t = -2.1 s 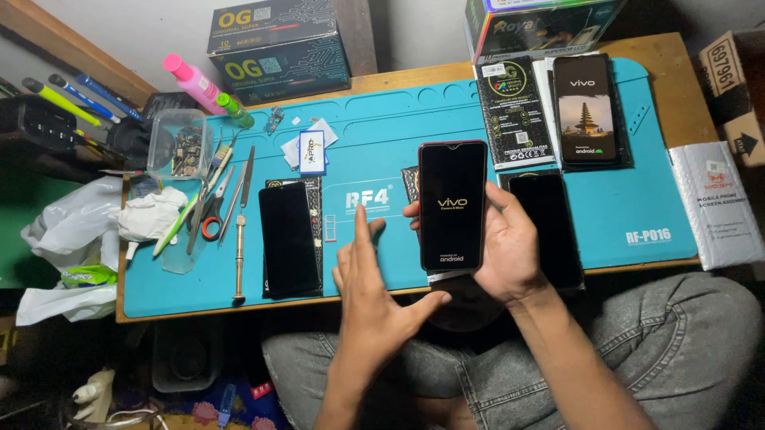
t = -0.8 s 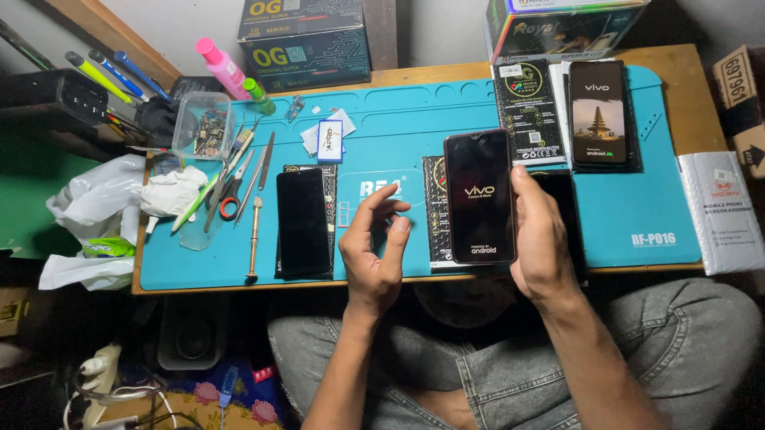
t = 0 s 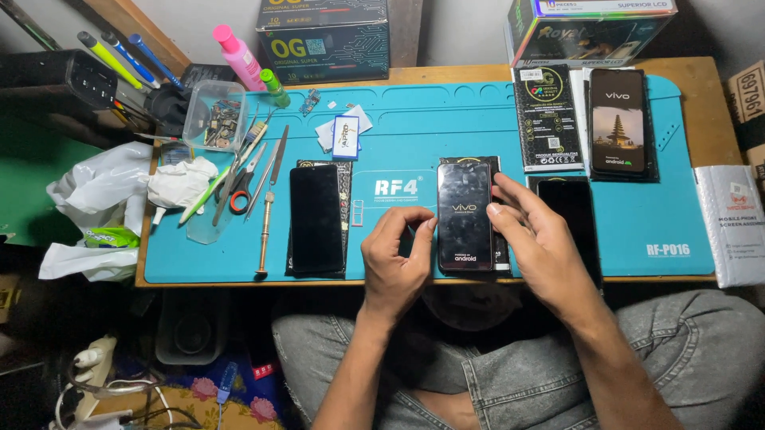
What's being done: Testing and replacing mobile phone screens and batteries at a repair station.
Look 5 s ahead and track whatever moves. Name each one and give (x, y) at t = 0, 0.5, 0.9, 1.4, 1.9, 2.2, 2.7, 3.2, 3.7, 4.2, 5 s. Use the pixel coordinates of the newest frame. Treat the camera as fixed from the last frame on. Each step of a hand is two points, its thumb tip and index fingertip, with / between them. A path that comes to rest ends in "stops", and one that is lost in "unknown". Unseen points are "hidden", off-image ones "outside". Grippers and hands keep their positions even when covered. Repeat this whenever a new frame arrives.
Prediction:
red-edged vivo phone: (465, 217) (464, 217) (464, 217) (449, 217) (458, 232) (488, 229) (492, 239) (492, 239) (496, 240) (479, 222) (472, 215)
SIM card tray: (357, 213) (357, 213) (350, 217) (341, 222) (391, 220) (423, 217) (451, 214) (457, 216) (460, 225) hidden hidden
left hand: (430, 219)/(434, 216) (432, 222)/(434, 214) (354, 227)/(358, 200) (333, 231)/(331, 209) (398, 229)/(401, 220) (429, 217)/(425, 205) (448, 215)/(443, 205) (459, 214)/(449, 207) (460, 228)/(457, 203) (432, 220)/(432, 204) (438, 228)/(442, 216)
right hand: (491, 210)/(498, 178) (615, 196)/(623, 205) (626, 188)/(622, 182) (453, 248)/(467, 161) (467, 238)/(486, 164) (491, 215)/(487, 174) (490, 225)/(499, 163) (488, 232)/(510, 160) (497, 231)/(504, 160) (505, 212)/(509, 167) (498, 211)/(508, 164)

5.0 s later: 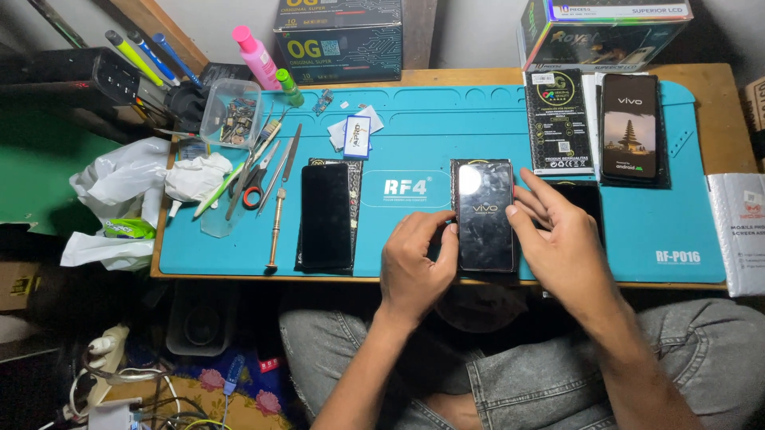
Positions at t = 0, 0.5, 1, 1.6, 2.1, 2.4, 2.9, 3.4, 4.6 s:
blue and white wipe sachet: (357, 136) (357, 136) (337, 147) (323, 124) (308, 117) (314, 108) stops
blue and white wipe sachet: hidden hidden hidden (312, 125) (312, 125) (329, 136) (332, 110) stops
left hand: (452, 226)/(457, 214) (446, 225)/(450, 218) (335, 151)/(309, 132) (324, 139)/(316, 125) (302, 129)/(286, 119) (346, 149)/(325, 144) (293, 118)/(282, 106) (411, 209)/(415, 205) (352, 230)/(306, 205)
right hand: (512, 211)/(524, 166) (640, 174)/(636, 193) (623, 174)/(601, 196) (618, 178)/(601, 191) (616, 176)/(600, 189) (616, 177)/(601, 190) (607, 176)/(590, 194) (613, 180)/(608, 179) (601, 193)/(602, 184)

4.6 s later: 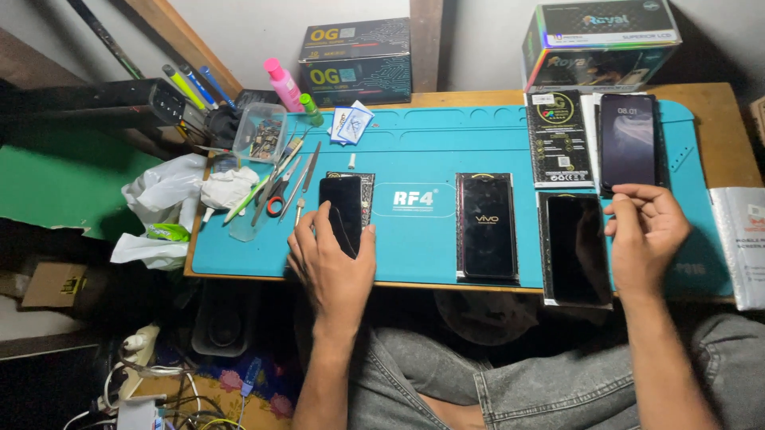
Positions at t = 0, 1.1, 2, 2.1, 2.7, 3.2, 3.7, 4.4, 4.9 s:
black phone on patterned packet: (343, 219) (408, 219) (412, 215) (412, 214) (414, 217) stops
black phone on white-edged packet: (575, 248) (575, 248) (575, 248) (575, 248) (575, 248) (575, 248) (561, 239) (569, 244) (587, 180)
left hand: (370, 232)/(328, 207) (425, 237)/(391, 203) (429, 234)/(390, 203) (430, 233)/(391, 203) (432, 232)/(390, 203) (582, 290)/(562, 243) (600, 298)/(567, 241) (594, 304)/(561, 246) (573, 294)/(555, 241)
right hand: (618, 202)/(619, 194) (624, 197)/(622, 189) (628, 196)/(626, 187) (628, 195)/(626, 187) (630, 197)/(629, 189) (618, 232)/(625, 209) (602, 260)/(611, 225) (594, 250)/(615, 210) (618, 185)/(640, 140)

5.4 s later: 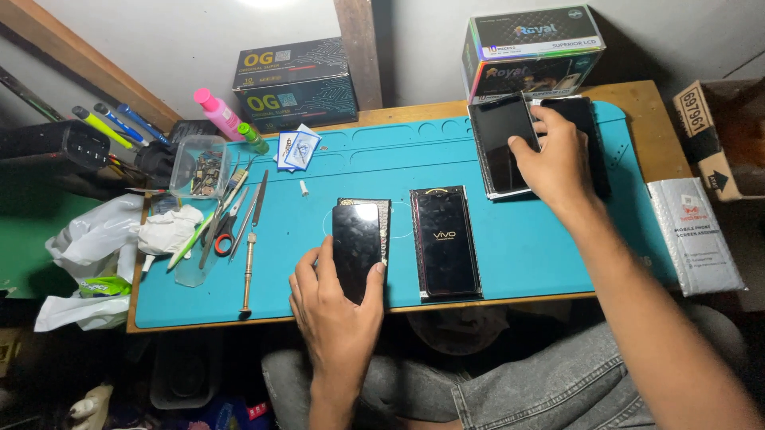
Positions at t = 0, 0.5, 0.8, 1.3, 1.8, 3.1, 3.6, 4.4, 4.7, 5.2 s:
black phone on patterned packet: (360, 248) (352, 251) (355, 253) (395, 250) (636, 156) (633, 135) stops
vivo phone without back cover: (578, 134) (578, 134) (578, 134) (578, 134) (578, 134) (570, 151) (568, 154) (416, 243) stops
left hand: (379, 270)/(330, 241) (381, 272)/(333, 242) (381, 270)/(333, 240) (418, 289)/(380, 243) (390, 253)/(367, 230) (386, 257)/(375, 245) (384, 258)/(376, 246) (393, 276)/(432, 238) (410, 290)/(428, 226) (437, 306)/(403, 218)
right hand: (520, 144)/(536, 112) (451, 200)/(464, 159) (381, 269)/(396, 221) (406, 264)/(402, 227) (644, 168)/(678, 132) (550, 166)/(583, 171) (579, 158)/(591, 140) (456, 249)/(443, 216) (437, 263)/(422, 224) (452, 266)/(441, 227)

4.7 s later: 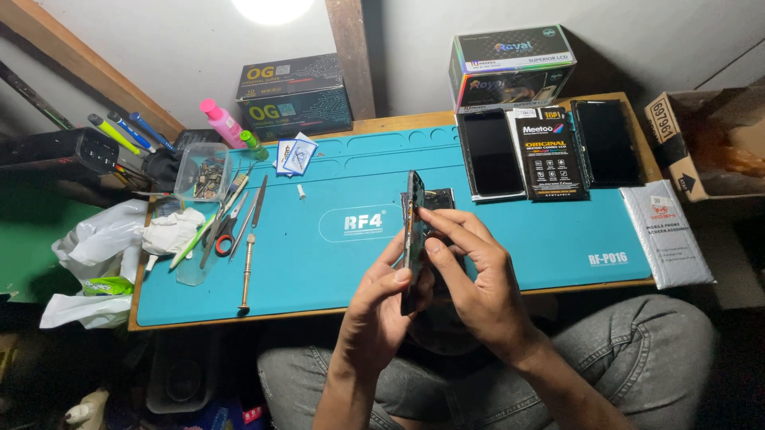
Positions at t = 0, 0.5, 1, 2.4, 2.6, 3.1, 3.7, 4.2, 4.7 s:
left hand: (408, 275)/(423, 220) (433, 290)/(400, 214) (438, 290)/(401, 212) (422, 273)/(400, 221) (427, 278)/(403, 224) (436, 284)/(398, 213) (438, 286)/(403, 213) (441, 282)/(402, 213) (417, 271)/(404, 225)
right hand: (432, 250)/(417, 217) (445, 257)/(434, 223) (445, 255)/(434, 222) (463, 241)/(448, 221) (461, 242)/(446, 220) (447, 259)/(431, 229) (446, 262)/(436, 228) (449, 261)/(436, 227) (461, 252)/(447, 211)

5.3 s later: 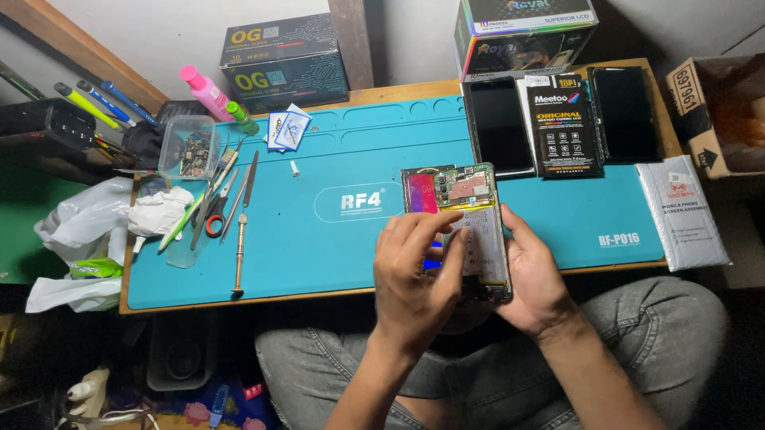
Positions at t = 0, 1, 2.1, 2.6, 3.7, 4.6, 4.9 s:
vivo phone without back cover: (475, 234) (471, 241) (482, 231) (501, 222) (584, 202) (571, 204) (571, 204)
silver phone battery with yellow edge: (479, 245) (473, 250) (482, 244) (496, 236) (395, 250) (470, 282) (466, 285)
left hand: (469, 232)/(467, 214) (422, 211)/(420, 199) (401, 224)/(403, 216) (469, 234)/(469, 235) (376, 260)/(372, 232) (454, 286)/(450, 268) (454, 290)/(451, 271)
right hand: (505, 201)/(458, 213) (497, 196)/(448, 217) (526, 202)/(453, 214) (545, 201)/(483, 197) (580, 201)/(614, 172) (467, 249)/(462, 237) (462, 253)/(465, 242)

